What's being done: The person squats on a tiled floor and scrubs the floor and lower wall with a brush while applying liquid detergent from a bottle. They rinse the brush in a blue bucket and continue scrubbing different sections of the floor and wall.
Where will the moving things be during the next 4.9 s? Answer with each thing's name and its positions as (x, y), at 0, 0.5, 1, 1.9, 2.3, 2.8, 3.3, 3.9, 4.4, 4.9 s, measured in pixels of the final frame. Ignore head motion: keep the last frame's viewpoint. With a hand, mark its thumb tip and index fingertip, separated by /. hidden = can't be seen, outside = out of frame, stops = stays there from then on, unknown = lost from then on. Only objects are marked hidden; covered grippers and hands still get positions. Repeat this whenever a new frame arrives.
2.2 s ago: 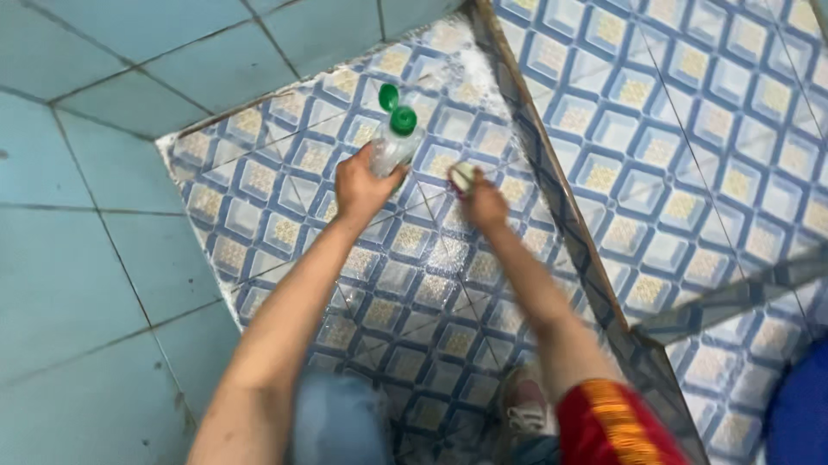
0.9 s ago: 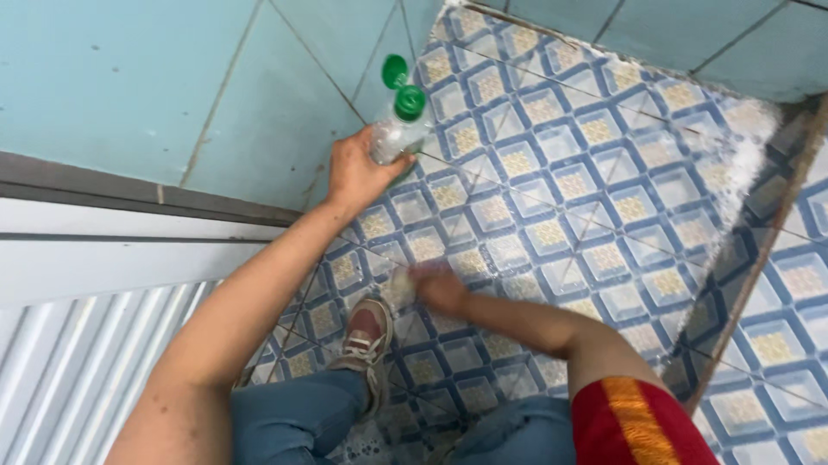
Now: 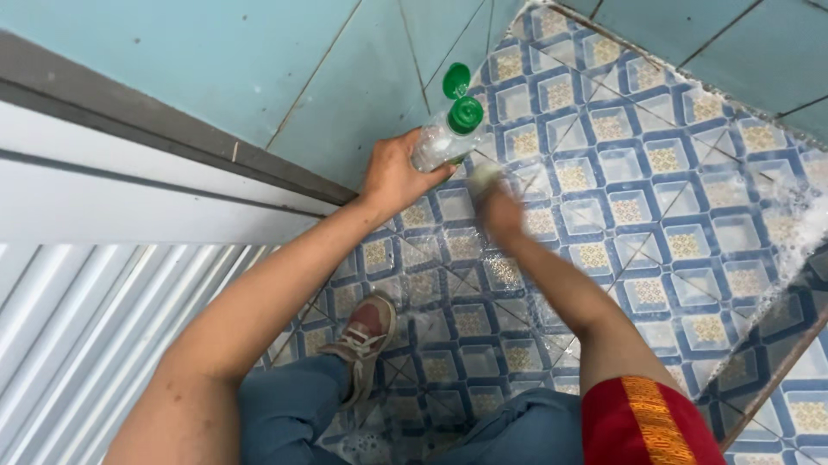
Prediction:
clear detergent bottle with green cap: (446, 141) (450, 153) (443, 146) (530, 163) (529, 177) (542, 188) (615, 219) (601, 204) (606, 217) (622, 231)
small scrub brush: (484, 181) (482, 183) (480, 174) (509, 263) (527, 279) (579, 309) (696, 337) (652, 325) (712, 318) (681, 392)
left hand: (452, 167)/(438, 130) (449, 178)/(440, 135) (448, 169)/(437, 132) (531, 188)/(526, 158) (524, 200)/(529, 165) (537, 214)/(540, 180) (616, 245)/(616, 212) (601, 229)/(598, 198) (609, 242)/(599, 204) (619, 254)/(618, 220)
right hand: (477, 199)/(485, 196) (470, 183)/(468, 176) (470, 187)/(492, 172) (522, 276)/(516, 253) (534, 295)/(533, 288) (579, 331)/(586, 324) (678, 330)/(690, 333) (636, 328)/(643, 327) (696, 312)/(716, 309) (667, 389)/(715, 393)

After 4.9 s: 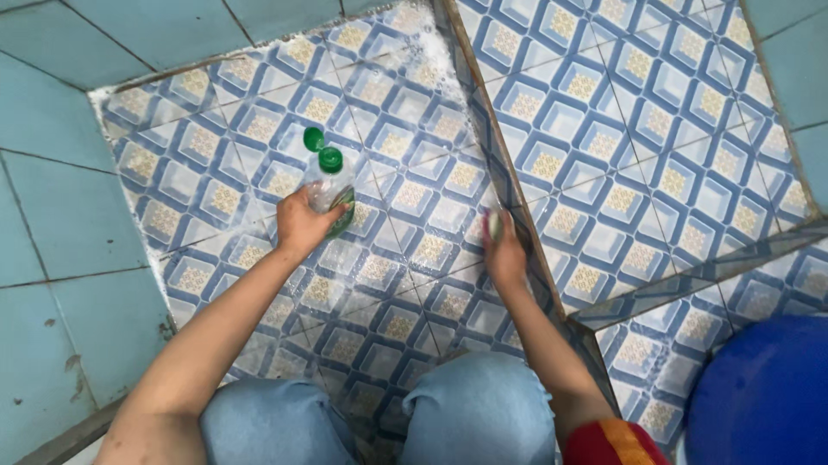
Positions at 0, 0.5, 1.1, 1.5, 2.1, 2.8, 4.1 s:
clear detergent bottle with green cap: (331, 190) (316, 192) (312, 190) (330, 193) (273, 246) (250, 210) (229, 213)
small scrub brush: (493, 227) (417, 186) (416, 178) (348, 265) (363, 298) (382, 196) (408, 149)
left hand: (347, 206)/(323, 185) (332, 207)/(306, 191) (326, 210)/(305, 191) (329, 216)/(315, 190) (286, 243)/(284, 231) (264, 227)/(243, 204) (245, 225)/(219, 214)
right hand: (486, 234)/(505, 207) (421, 208)/(419, 183) (420, 199)/(424, 173) (368, 273)/(351, 260) (376, 291)/(367, 274) (386, 216)/(393, 205) (396, 170)/(398, 160)

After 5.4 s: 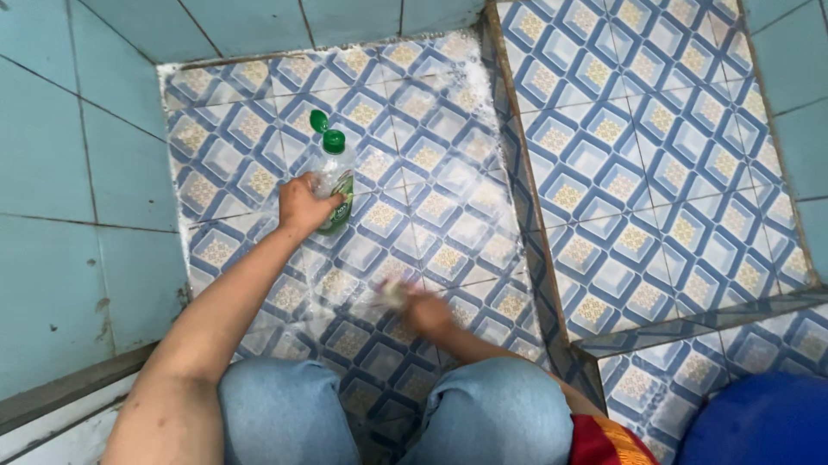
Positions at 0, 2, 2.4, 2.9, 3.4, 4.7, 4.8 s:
clear detergent bottle with green cap: (333, 181) (188, 182) (168, 169) (153, 170) (153, 175) (323, 167) (332, 161)
small scrub brush: (395, 294) (321, 166) (246, 313) (237, 308) (245, 257) (420, 246) (389, 288)
left hand: (344, 198)/(322, 186) (209, 192)/(188, 182) (191, 177)/(167, 170) (176, 179)/(150, 171) (176, 184)/(152, 174) (337, 179)/(315, 169) (351, 174)/(328, 163)
right hand: (414, 295)/(404, 281) (322, 179)/(326, 177) (265, 299)/(240, 292) (257, 284)/(254, 279) (257, 263)/(258, 255) (408, 275)/(417, 263) (392, 307)/(396, 292)

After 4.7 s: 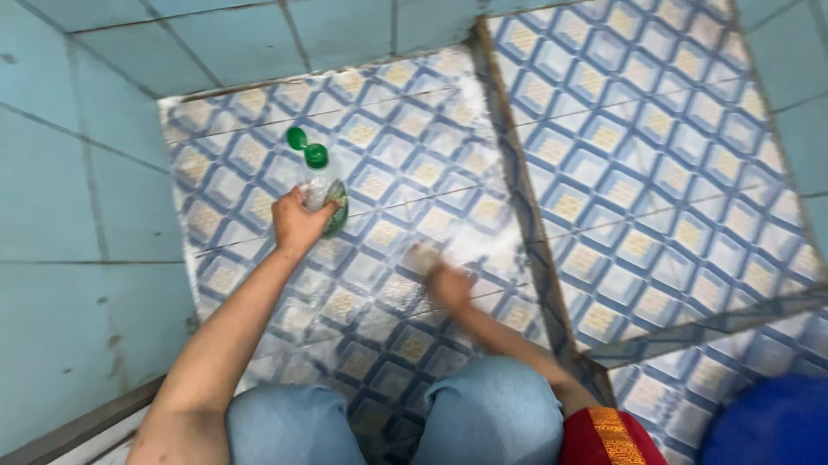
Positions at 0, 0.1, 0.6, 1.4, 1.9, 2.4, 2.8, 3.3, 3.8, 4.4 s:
clear detergent bottle with green cap: (322, 190) (331, 184) (355, 188) (396, 181) (448, 126) (427, 74) (477, 84) (483, 67) (474, 79) (479, 101)
small scrub brush: (423, 260) (394, 304) (404, 316) (532, 199) (562, 219) (542, 183) (529, 164) (533, 165) (517, 131) (531, 137)
left hand: (337, 201)/(314, 192) (350, 195)/(328, 186) (371, 203)/(353, 191) (409, 193)/(394, 179) (455, 154)/(442, 126) (441, 98)/(428, 69) (482, 103)/(470, 79) (493, 85)/(478, 64) (481, 100)/(467, 77) (488, 115)/(472, 98)
right hand: (413, 290)/(421, 276) (399, 323)/(401, 307) (418, 321)/(414, 314) (532, 215)/(547, 194) (560, 237)/(577, 218) (543, 201)/(554, 174) (529, 177)/(541, 147) (535, 181)/(546, 152) (522, 140)/(535, 126) (536, 151)/(544, 141)

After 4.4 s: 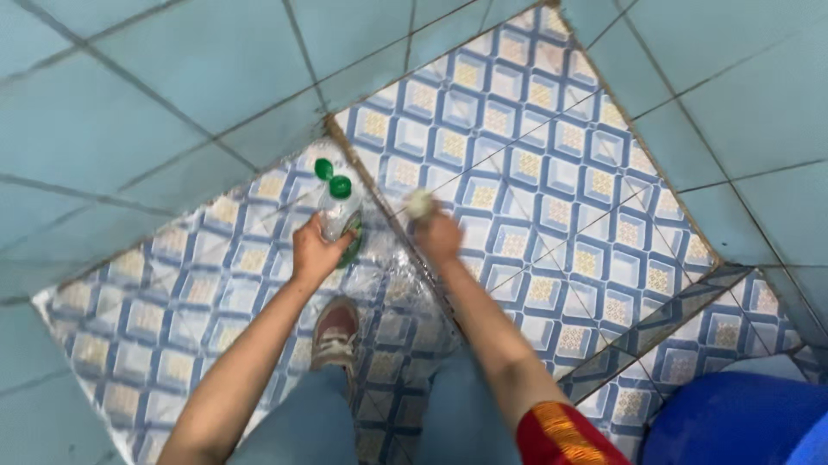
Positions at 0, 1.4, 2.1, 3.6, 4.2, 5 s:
clear detergent bottle with green cap: (340, 220) (288, 228) (259, 240) (241, 264) (201, 265) (363, 176)
small scrub brush: (418, 207) (474, 191) (529, 173) (372, 250) (340, 243) (390, 251)
left hand: (354, 232)/(334, 216) (304, 234)/(284, 223) (276, 247)/(254, 240) (260, 270)/(239, 266) (220, 270)/(200, 263) (368, 191)/(368, 162)
right hand: (428, 219)/(432, 207) (472, 211)/(472, 193) (513, 180)/(532, 176) (376, 261)/(377, 241) (345, 260)/(348, 240) (380, 264)/(400, 257)

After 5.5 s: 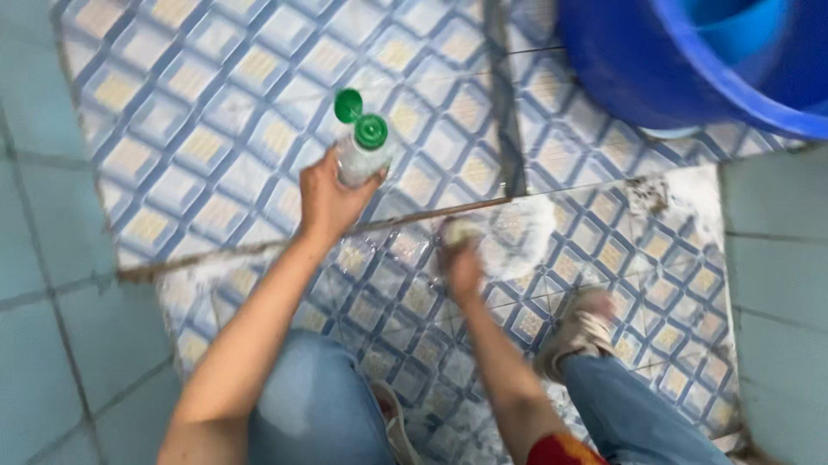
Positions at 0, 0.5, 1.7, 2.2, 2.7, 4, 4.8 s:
clear detergent bottle with green cap: (364, 156) (442, 161) (486, 166) (468, 167) (486, 166) (503, 198) (595, 242)
small scrub brush: (455, 235) (512, 222) (496, 218) (435, 270) (459, 245) (518, 228) (587, 253)
left hand: (383, 172)/(363, 143) (457, 176)/(443, 152) (499, 177)/(482, 161) (485, 177)/(472, 163) (503, 179)/(485, 165) (518, 211)/(495, 188) (592, 260)/(593, 224)
right hand: (447, 248)/(443, 257) (507, 233)/(514, 220) (490, 231)/(499, 218) (447, 279)/(446, 267) (455, 260)/(455, 254) (533, 240)/(526, 232) (588, 270)/(588, 265)

